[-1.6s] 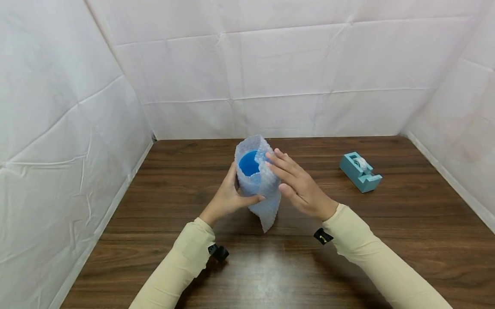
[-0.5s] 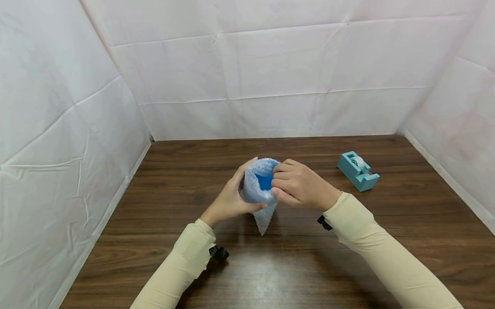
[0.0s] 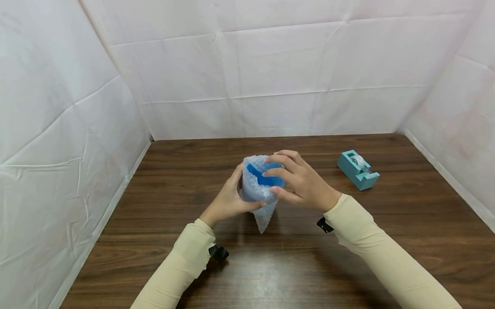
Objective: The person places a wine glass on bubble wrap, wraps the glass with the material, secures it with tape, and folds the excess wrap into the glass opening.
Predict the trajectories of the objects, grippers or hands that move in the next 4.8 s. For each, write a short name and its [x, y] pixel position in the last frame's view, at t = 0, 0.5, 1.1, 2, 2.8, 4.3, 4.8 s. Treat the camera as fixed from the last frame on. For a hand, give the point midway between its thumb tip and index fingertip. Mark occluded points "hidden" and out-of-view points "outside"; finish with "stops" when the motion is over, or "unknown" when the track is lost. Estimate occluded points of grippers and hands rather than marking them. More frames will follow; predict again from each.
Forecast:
blue glass wrapped in bubble wrap: [261, 189] [261, 189] [262, 189] [265, 186] [265, 188] [262, 186] [264, 174]
left hand: [261, 179] [260, 179] [259, 178] [248, 180] [258, 191] [260, 180] [261, 170]
right hand: [270, 181] [269, 179] [270, 175] [272, 171] [270, 172] [269, 169] [270, 161]

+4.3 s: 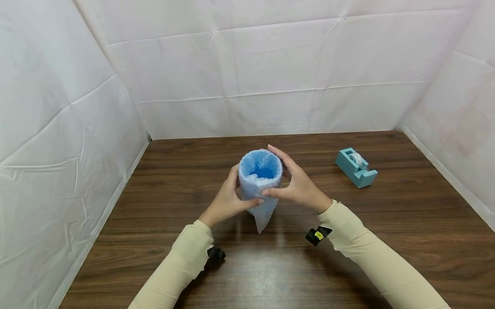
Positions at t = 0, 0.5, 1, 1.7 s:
blue glass wrapped in bubble wrap: [260, 185] [261, 173] [260, 163] [259, 155]
left hand: [258, 179] [259, 169] [256, 157] [252, 148]
right hand: [267, 168] [268, 160] [269, 150] [264, 140]

